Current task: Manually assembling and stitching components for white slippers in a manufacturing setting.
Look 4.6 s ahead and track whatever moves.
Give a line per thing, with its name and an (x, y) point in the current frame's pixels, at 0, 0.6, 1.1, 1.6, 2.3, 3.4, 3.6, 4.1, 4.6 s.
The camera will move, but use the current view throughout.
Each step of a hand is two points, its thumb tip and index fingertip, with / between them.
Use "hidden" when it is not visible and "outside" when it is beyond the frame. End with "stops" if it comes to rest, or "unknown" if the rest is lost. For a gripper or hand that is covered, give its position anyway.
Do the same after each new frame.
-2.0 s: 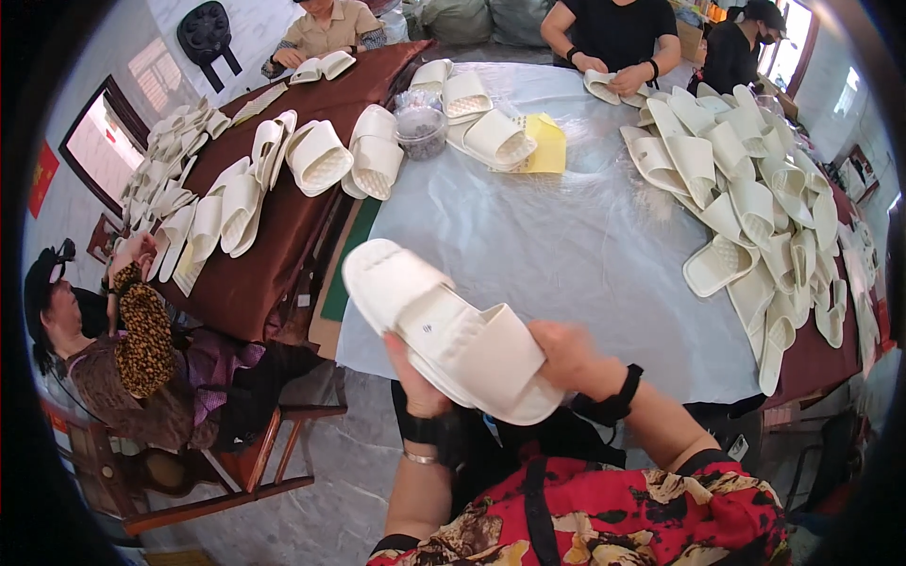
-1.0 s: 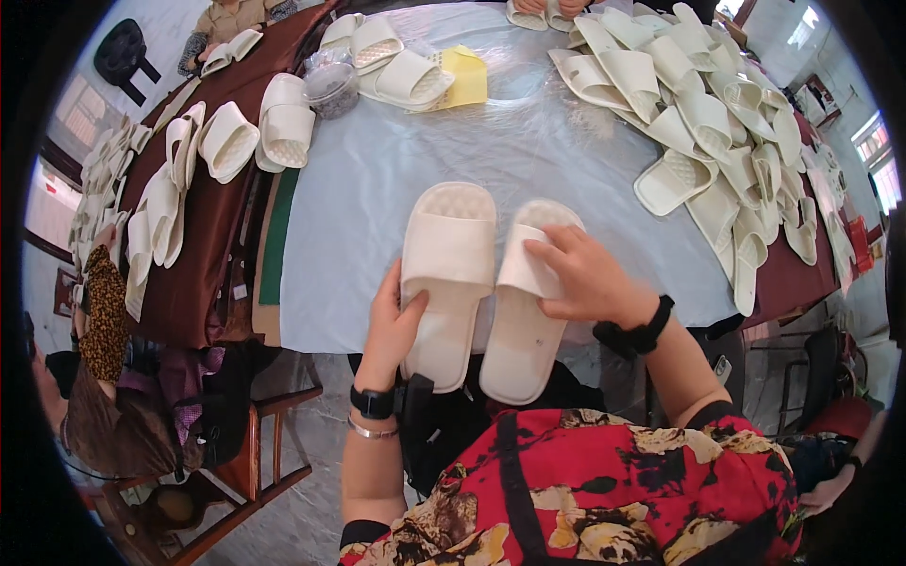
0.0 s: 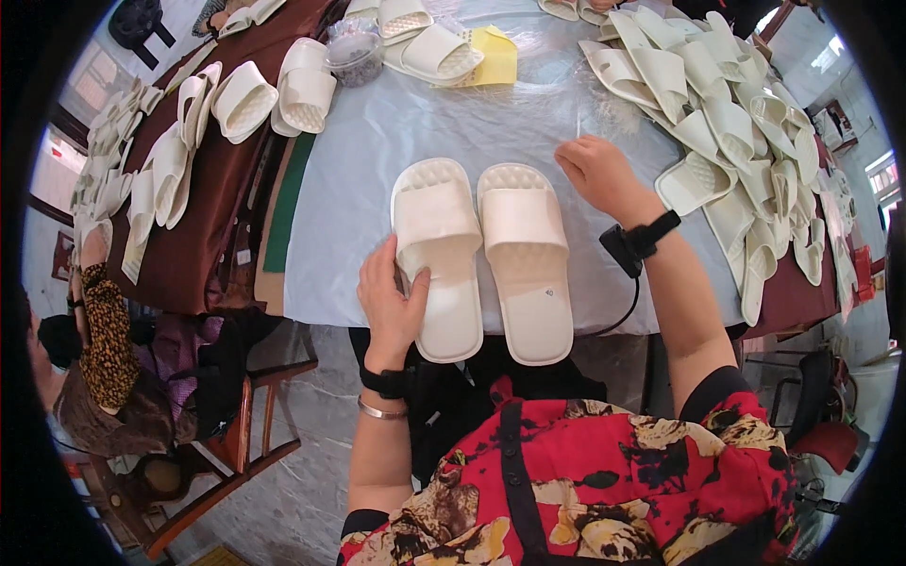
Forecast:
white slipper: (437, 258) (437, 258) (440, 238) (452, 217) (379, 74) (439, 116) (507, 150) (492, 172) (428, 234)
white slipper with size sticker: (525, 260) (525, 260) (526, 261) (529, 250) (527, 253) (526, 292) stops
left hand: (424, 274)/(393, 238) (421, 273)/(390, 238) (418, 230)/(389, 190) (441, 181)/(425, 158) (373, 73)/(312, 35) (489, 165)/(414, 98) (497, 168)/(451, 119) (431, 158)/(457, 156) (371, 204)/(390, 190)
right hand: (564, 161)/(567, 161) (557, 263)/(550, 256) (529, 326)/(532, 324) (524, 312)/(532, 312) (520, 315)/(525, 313) (508, 159)/(508, 158) (515, 180)/(505, 181) (500, 201)/(490, 208) (484, 257)/(488, 257)

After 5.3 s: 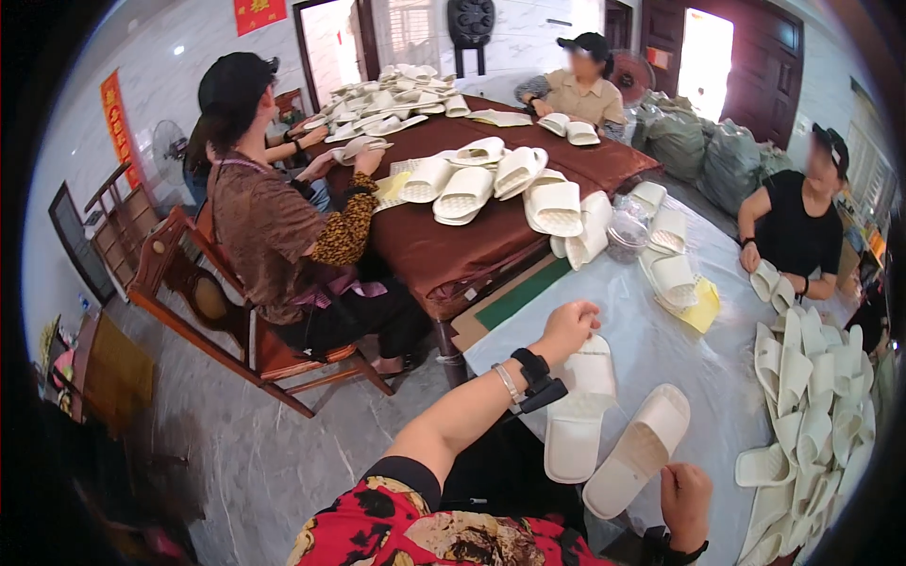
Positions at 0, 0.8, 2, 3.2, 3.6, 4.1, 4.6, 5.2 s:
white slipper with size sticker: (638, 450) (645, 449) (639, 452) (631, 455) (634, 455) (615, 461) stops
left hand: (590, 315)/(594, 313) (639, 379)/(640, 382) (666, 403)/(654, 395) (652, 420)/(638, 404) (653, 398)/(649, 396) (656, 382)/(655, 379) (644, 380)/(641, 378) (644, 381)/(642, 375)
right hand: (665, 473)/(668, 476) (605, 461)/(615, 460) (621, 458)/(641, 432) (613, 464)/(631, 439) (653, 464)/(656, 452) (659, 394)/(664, 371) (650, 398)/(648, 399) (652, 394)/(649, 394)

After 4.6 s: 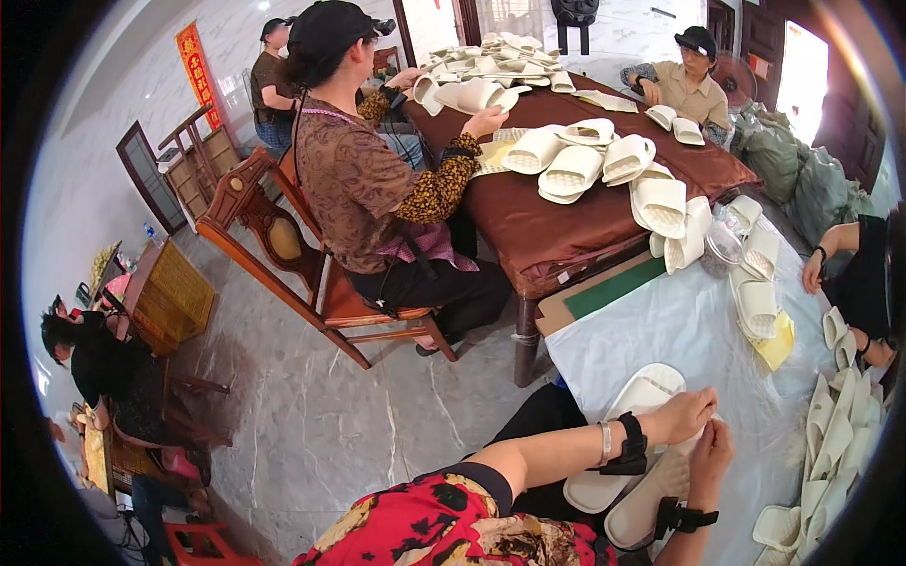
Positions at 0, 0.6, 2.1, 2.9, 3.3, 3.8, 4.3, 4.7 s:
left hand: (712, 407)/(709, 403) (711, 408)/(710, 400) (687, 417)/(688, 413) (689, 417)/(689, 413) (684, 419)/(687, 416) (697, 425)/(695, 420) stops

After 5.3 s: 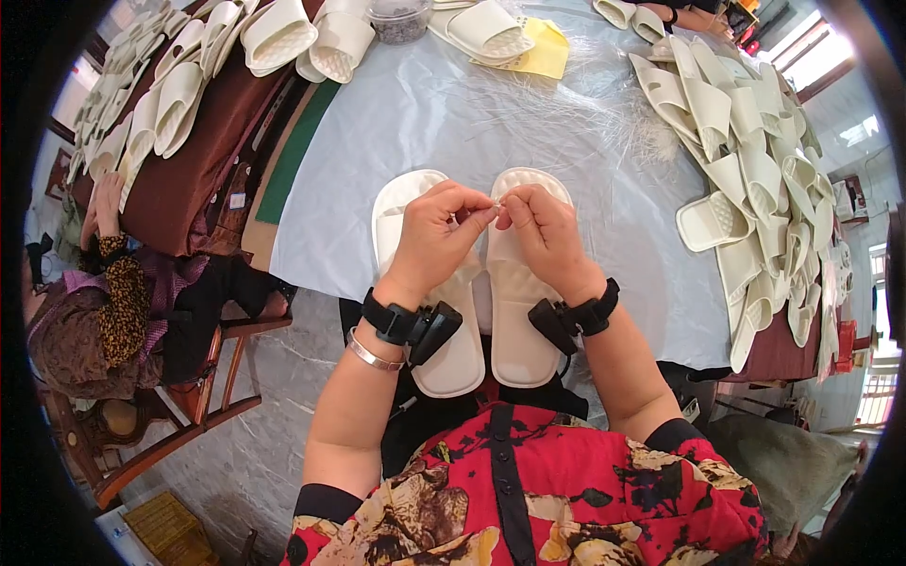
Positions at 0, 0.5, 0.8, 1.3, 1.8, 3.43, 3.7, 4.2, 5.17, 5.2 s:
white slipper: (432, 283) (432, 283) (432, 283) (432, 283) (432, 283) (432, 283) (432, 283) (451, 275) (452, 285) (453, 284)
white slipper with size sticker: (527, 279) (527, 279) (527, 279) (527, 279) (527, 279) (527, 269) (521, 274) (544, 256) hidden hidden
thin clear plastic tie: (500, 207) (506, 196) (510, 190) (509, 189) (506, 190) hidden hidden (594, 234) (595, 262) (596, 262)
left hand: (490, 213)/(490, 207) (499, 209)/(499, 205) (498, 201)/(496, 198) (498, 198)/(494, 198) (496, 198)/(493, 197) (495, 168)/(495, 183) (506, 172)/(510, 187) (587, 265)/(578, 260) (595, 285)/(578, 277) (595, 286)/(579, 277)
right hand: (511, 201)/(508, 206) (524, 198)/(526, 210) (521, 194)/(517, 193) (521, 191)/(515, 188) (513, 196)/(511, 196) (539, 296)/(536, 253) (522, 293)/(524, 248) (513, 293)/(511, 243) (537, 318)/(532, 283) (537, 314)/(532, 279)

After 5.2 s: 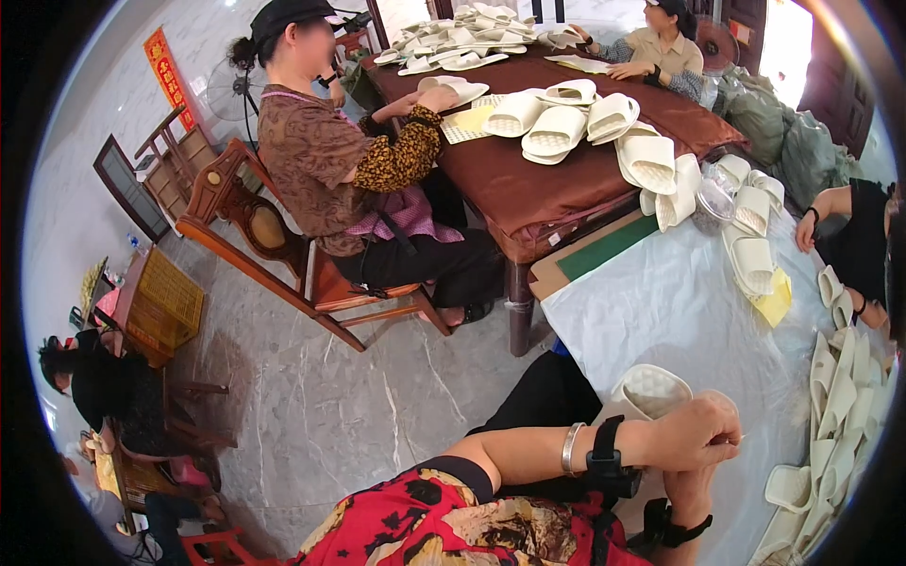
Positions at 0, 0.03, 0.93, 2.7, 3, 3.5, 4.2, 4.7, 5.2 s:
white slipper with size sticker: (647, 160) (647, 160) (647, 160) (647, 160) (647, 160) (654, 165) (667, 186) (683, 312) (687, 386)
left hand: (734, 450)/(728, 442) (733, 451)/(728, 442) (712, 366)/(714, 366) (671, 408)/(675, 402) (657, 366)/(657, 360) (646, 356)/(646, 351) (644, 359)/(642, 356) (642, 305)/(648, 307) (673, 340)/(690, 353)
right hand: (674, 464)/(690, 440) (676, 461)/(692, 437) (715, 436)/(729, 413) unknown

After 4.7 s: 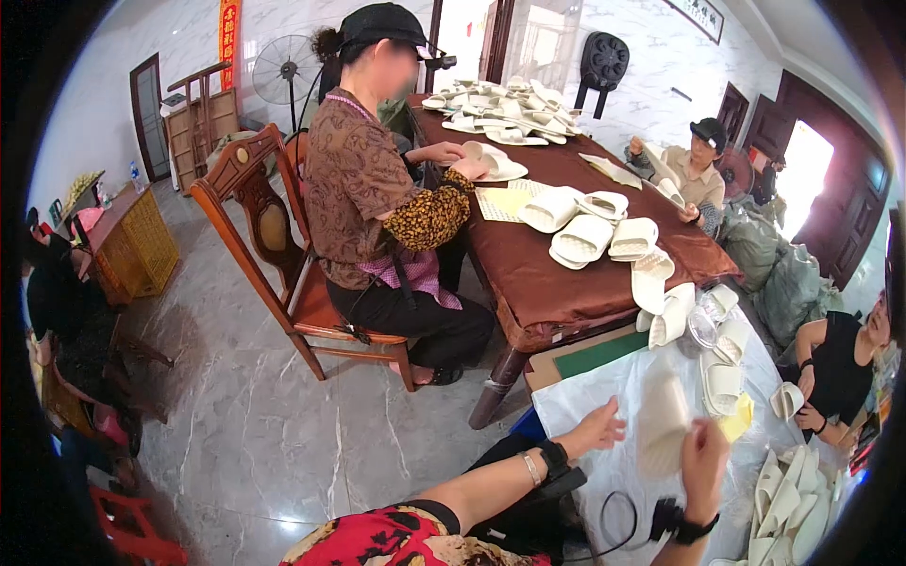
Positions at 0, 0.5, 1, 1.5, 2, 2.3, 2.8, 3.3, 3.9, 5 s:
white slipper with size sticker: (662, 422) (650, 483) (662, 487) (651, 480) (642, 542) (639, 547) (641, 542) (642, 538) (642, 533) (636, 510)
white slipper: (651, 280) (651, 280) (651, 280) (651, 280) (651, 280) (652, 276) (662, 300) (631, 458) (648, 468) (637, 469)
left hand: (620, 408)/(623, 411) (642, 444)/(654, 456) (651, 449)/(663, 452) (638, 424)/(646, 421) (634, 397)/(638, 403) (635, 295)/(633, 305) (640, 316)/(641, 317) (585, 482)/(589, 480) (619, 494)/(625, 476) (615, 491)/(632, 471)
right hand: (693, 435)/(694, 429) (665, 544)/(672, 534) (667, 550)/(660, 543) (658, 539)/(651, 533) (705, 557)/(730, 551) (605, 557)/(630, 540) (616, 552)/(628, 542) (651, 551)/(682, 535) (660, 543)/(690, 528) (695, 518)/(695, 520)

